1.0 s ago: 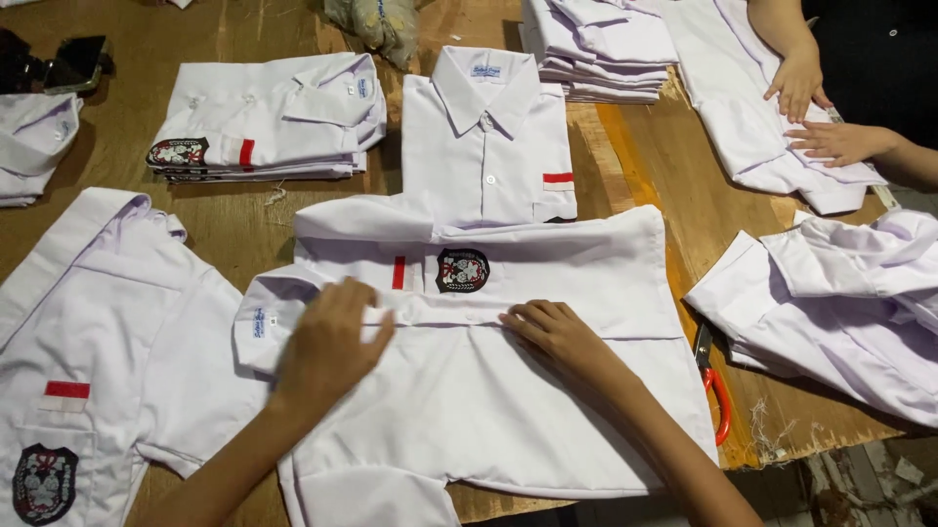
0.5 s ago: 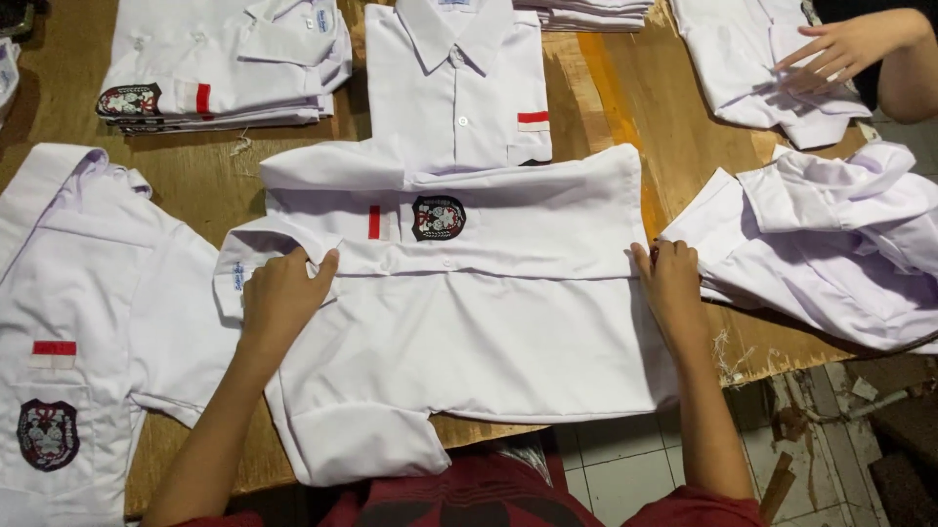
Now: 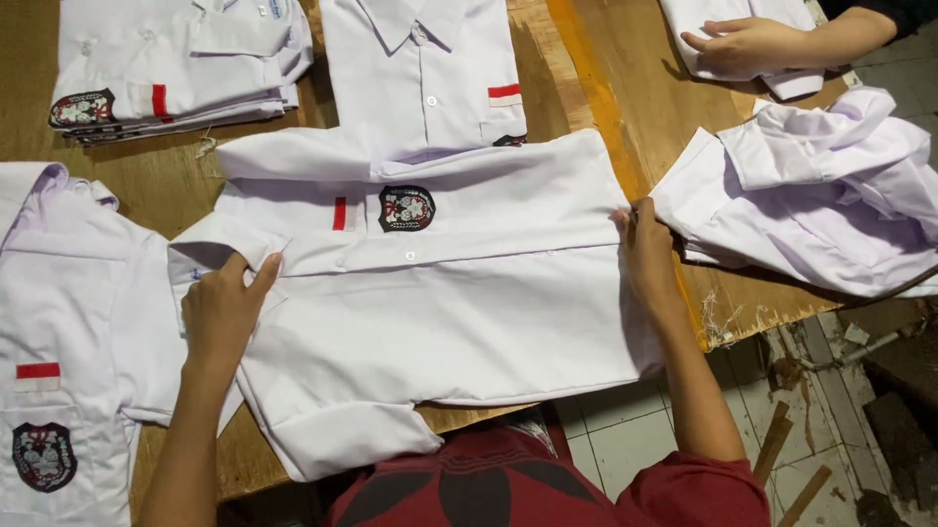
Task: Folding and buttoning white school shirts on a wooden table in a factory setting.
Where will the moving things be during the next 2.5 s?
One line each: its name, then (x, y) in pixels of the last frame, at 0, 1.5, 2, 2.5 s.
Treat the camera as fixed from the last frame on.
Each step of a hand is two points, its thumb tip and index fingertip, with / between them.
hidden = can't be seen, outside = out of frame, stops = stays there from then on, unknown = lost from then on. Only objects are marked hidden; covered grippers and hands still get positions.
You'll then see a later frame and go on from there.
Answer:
white school shirt with badge: (418, 268) (409, 273) (404, 281) (397, 275)
left hand: (276, 258)/(246, 281) (414, 284)/(415, 266) (458, 271)/(449, 261) (455, 242)/(452, 247)
right hand: (616, 211)/(631, 212) (599, 240)/(612, 240) (494, 270)/(494, 250) (473, 237)/(477, 236)

